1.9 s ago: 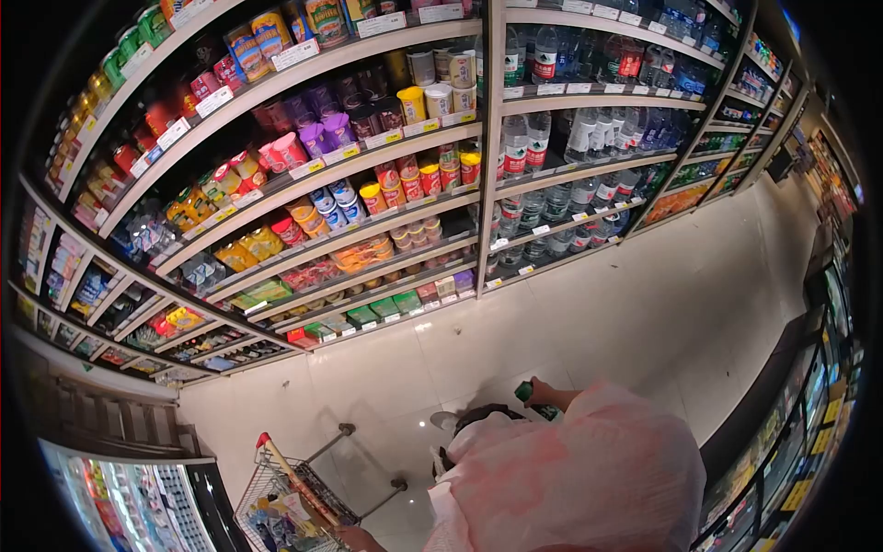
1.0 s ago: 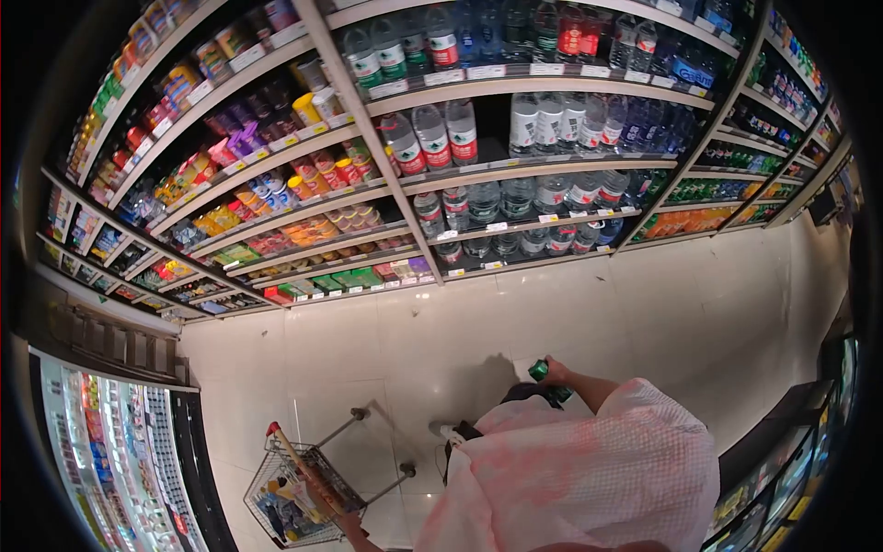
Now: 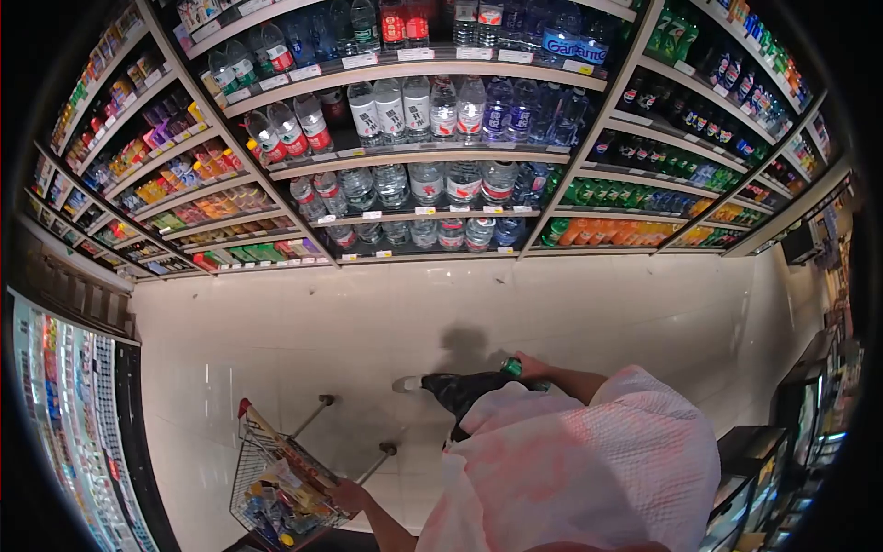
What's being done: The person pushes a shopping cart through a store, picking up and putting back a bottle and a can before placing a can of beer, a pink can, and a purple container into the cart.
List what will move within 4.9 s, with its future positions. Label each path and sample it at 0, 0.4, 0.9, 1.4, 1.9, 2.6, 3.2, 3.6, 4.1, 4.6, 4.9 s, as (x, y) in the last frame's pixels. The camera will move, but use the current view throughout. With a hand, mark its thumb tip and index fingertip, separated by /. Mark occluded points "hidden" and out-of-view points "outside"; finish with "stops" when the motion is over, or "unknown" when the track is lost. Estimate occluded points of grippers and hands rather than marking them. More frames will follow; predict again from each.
red-trimmed shopping cart: (286, 490) (357, 515) (484, 513) (571, 496) (638, 477) (715, 435) (751, 410) (765, 392) (777, 372) (781, 367) (782, 365)
green Heineken beer can: (521, 373) (587, 370) (661, 350) (684, 367) (725, 354) (756, 332) (787, 293) (803, 268) (781, 305) (790, 302) (797, 300)
left hand: (336, 483)/(334, 492) (417, 500)/(411, 507) (522, 491)/(518, 500) (599, 470)/(592, 483) (658, 459)/(650, 471) (720, 415)/(715, 422) (753, 398)/(750, 404) (765, 389)/(765, 395) (779, 370)/(779, 374) (786, 353)/(786, 355) (790, 339)/(788, 342)
right hand: (512, 381)/(514, 360) (579, 380)/(577, 357) (654, 357)/(655, 338) (683, 374)/(684, 360) (723, 363)/(723, 350) (754, 335)/(753, 322) (790, 285)/(785, 283) (805, 258)/(801, 260) (780, 307)/(779, 307) (783, 305)/(781, 301) (798, 303)/(796, 298)

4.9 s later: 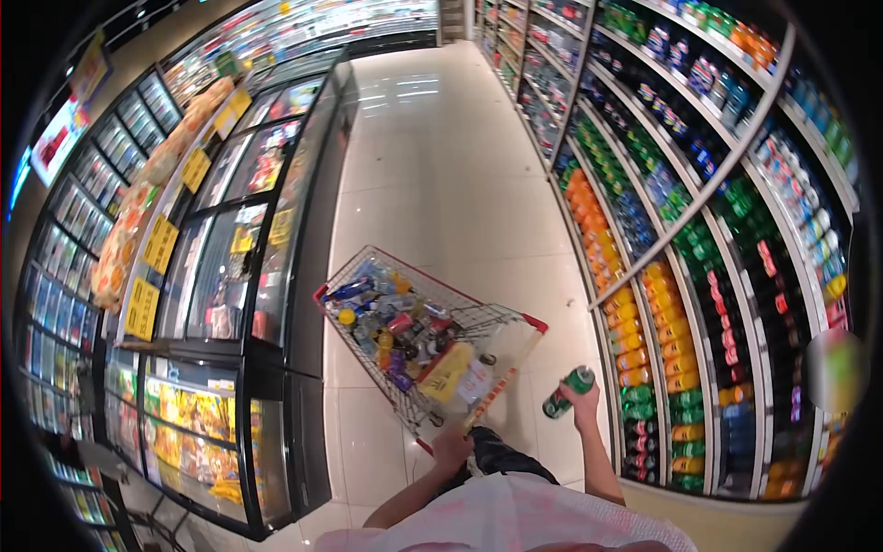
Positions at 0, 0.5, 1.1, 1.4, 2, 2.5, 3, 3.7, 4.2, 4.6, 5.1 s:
red-trimmed shopping cart: (418, 342) (414, 342) (403, 322) (389, 300) (376, 231) (400, 170) (422, 119) (438, 79) (445, 59) (445, 46) (444, 36)
green Heineken beer can: (567, 393) (529, 334) (511, 324) (490, 305) (461, 253) (461, 192) (472, 134) (481, 90) (480, 66) (475, 54) (469, 43)
left hand: (467, 436)/(461, 432) (491, 440)/(484, 438) (458, 426)/(454, 424) (438, 402)/(434, 402) (392, 323)/(385, 325) (385, 241)/(383, 243) (410, 166)/(409, 168) (432, 107)/(431, 110) (439, 80)/(437, 83) (437, 62)/(436, 64) (434, 47)/(433, 50)
right hand: (560, 389)/(571, 379) (515, 338)/(523, 322) (504, 331)/(511, 314) (485, 312)/(492, 295) (454, 257)/(464, 247) (454, 196)/(465, 188) (467, 137)/(476, 131) (477, 90)/(485, 88) (476, 67)/(483, 65) (472, 55)/(478, 53) (466, 44)/(473, 43)

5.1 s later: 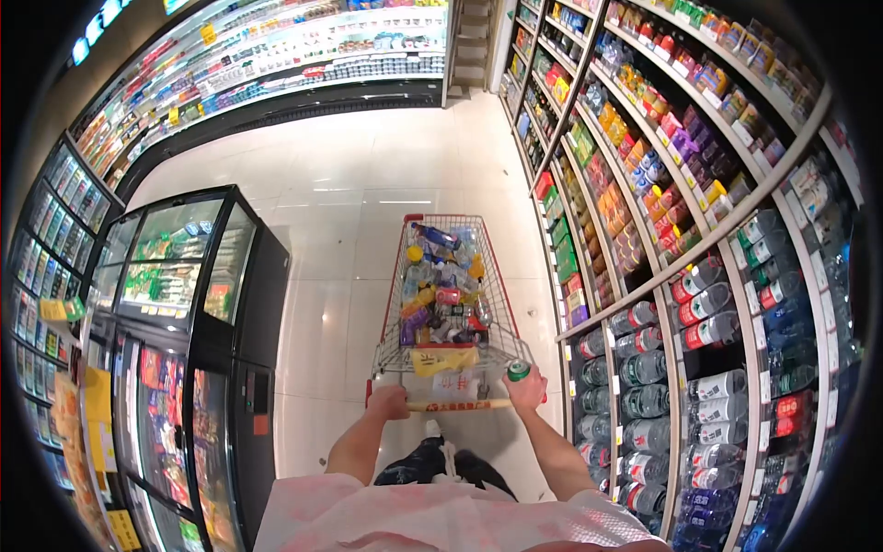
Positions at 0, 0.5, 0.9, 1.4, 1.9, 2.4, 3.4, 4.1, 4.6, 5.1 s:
red-trimmed shopping cart: (446, 304) (457, 216) (459, 153) (461, 103) (473, 80) (482, 63) (490, 50) (493, 50) (492, 56) (491, 58)
green Heineken beer can: (517, 373) (516, 262) (511, 196) (501, 137) (504, 107) (509, 84) (557, 39) (548, 31) stops
dark bottle with white cap: hidden hidden hidden (481, 277) (481, 277) (481, 277) (481, 277) (481, 277) (481, 277) (496, 86)
left hand: (404, 410)/(402, 402) (414, 286)/(413, 285) (422, 211)/(420, 212) (428, 138)/(427, 139) (442, 103)/(441, 105) (453, 82)/(453, 85) (473, 59)/(470, 62) stops
right hand: (507, 374)/(527, 368) (512, 248)/(523, 253) (506, 186)/(518, 191) (493, 132)/(505, 136) (497, 103)/(508, 107) (511, 78)/(515, 81) (565, 35)/(565, 35) (545, 30)/(551, 32) (501, 74)/(500, 72) (491, 79)/(492, 81)

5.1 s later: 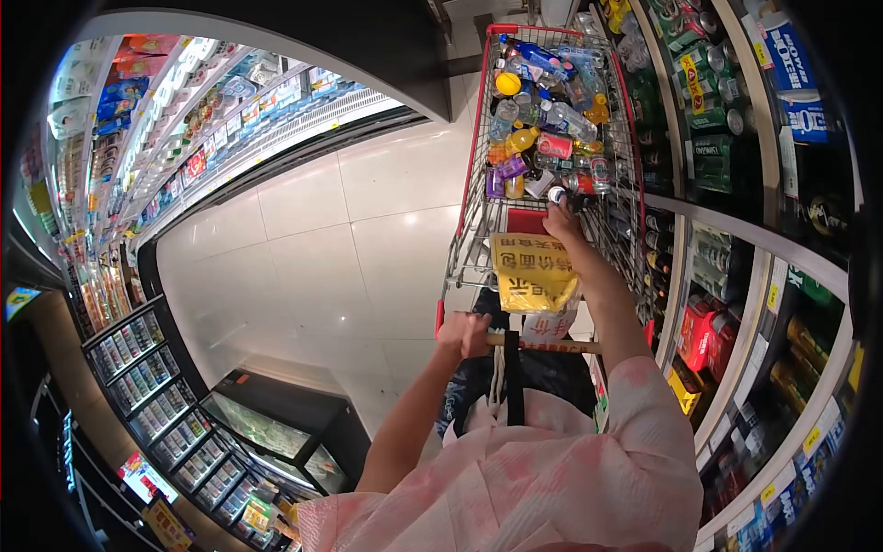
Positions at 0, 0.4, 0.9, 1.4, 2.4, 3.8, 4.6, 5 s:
red-trimmed shopping cart: (548, 163) (545, 159) (545, 157) (557, 175) (563, 193) (594, 184) (582, 170) (572, 151)
silver beer can with red label: (602, 172) (596, 171) (591, 175) (637, 199) (803, 316) (793, 454) (805, 448) hidden
left hand: (484, 341)/(480, 326) (485, 339)/(483, 326) (484, 339)/(483, 326) (486, 340)/(483, 329) (484, 344)/(480, 332) (511, 321)/(508, 303) (511, 316)/(509, 298) (512, 312)/(510, 295)
right hand: (548, 218)/(551, 201) (583, 182)/(603, 169) (576, 178)/(596, 180) (628, 225)/(654, 196) (818, 305)/(813, 258) (802, 445)/(818, 408) (811, 437)/(831, 398) unknown

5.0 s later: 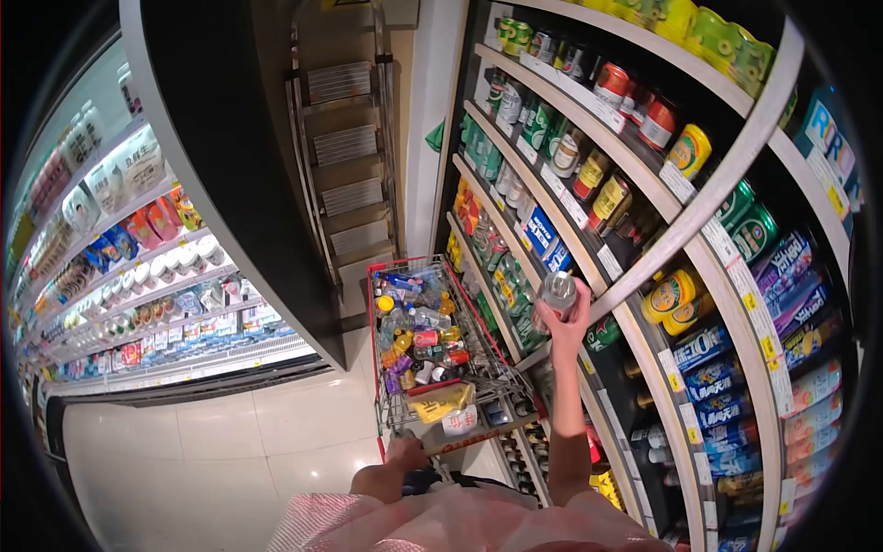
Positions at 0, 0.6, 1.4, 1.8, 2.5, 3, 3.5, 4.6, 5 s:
red-trimmed shopping cart: (432, 352) (413, 334) (417, 336) (417, 339) (418, 339) (421, 341) (419, 341) (440, 345) (450, 362)
silver beer can with red label: (556, 295) (572, 43) hidden hidden hidden hidden hidden hidden hidden
pink can: (425, 338) (425, 338) (425, 338) (425, 338) (420, 342) (430, 343) (425, 341) (473, 365) (534, 423)
right hand: (540, 303)/(571, 278) (554, 47)/(584, 39) (437, 255)/(442, 244) (438, 393)/(443, 389) (426, 350)/(426, 331) (425, 345)/(430, 347) (422, 343)/(432, 353) (461, 378)/(482, 368) (526, 428)/(541, 434)

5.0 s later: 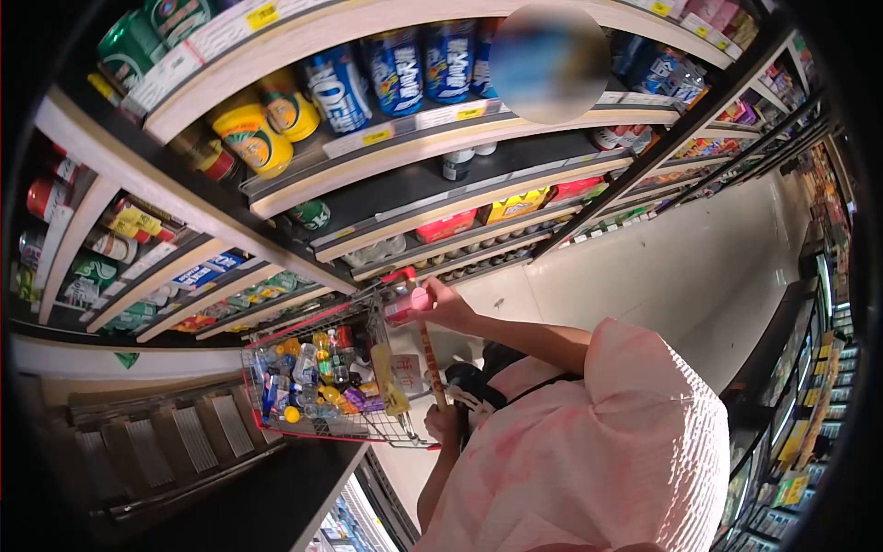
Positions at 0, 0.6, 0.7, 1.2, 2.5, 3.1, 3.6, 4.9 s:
red-trimmed shopping cart: (338, 375) (368, 371) (371, 374) (430, 373) (528, 343) (580, 321) (584, 319) (561, 325)
pink can: (407, 305) (636, 299) (652, 312) (686, 326) hidden (757, 228) (771, 203) (747, 172)
left hand: (448, 407)/(444, 411) (436, 412)/(440, 418) (443, 409)/(445, 415) (499, 427)/(490, 432) (572, 379)/(566, 389) (612, 345)/(599, 358) (616, 334)/(603, 350) (598, 350)/(589, 364)
right hand: (411, 317)/(425, 293) (622, 306)/(624, 288) (638, 317)/(642, 306) (675, 323)/(677, 323) (695, 347)/(693, 351) (746, 225)/(739, 223) (752, 200)/(742, 195) (738, 164)/(734, 162)

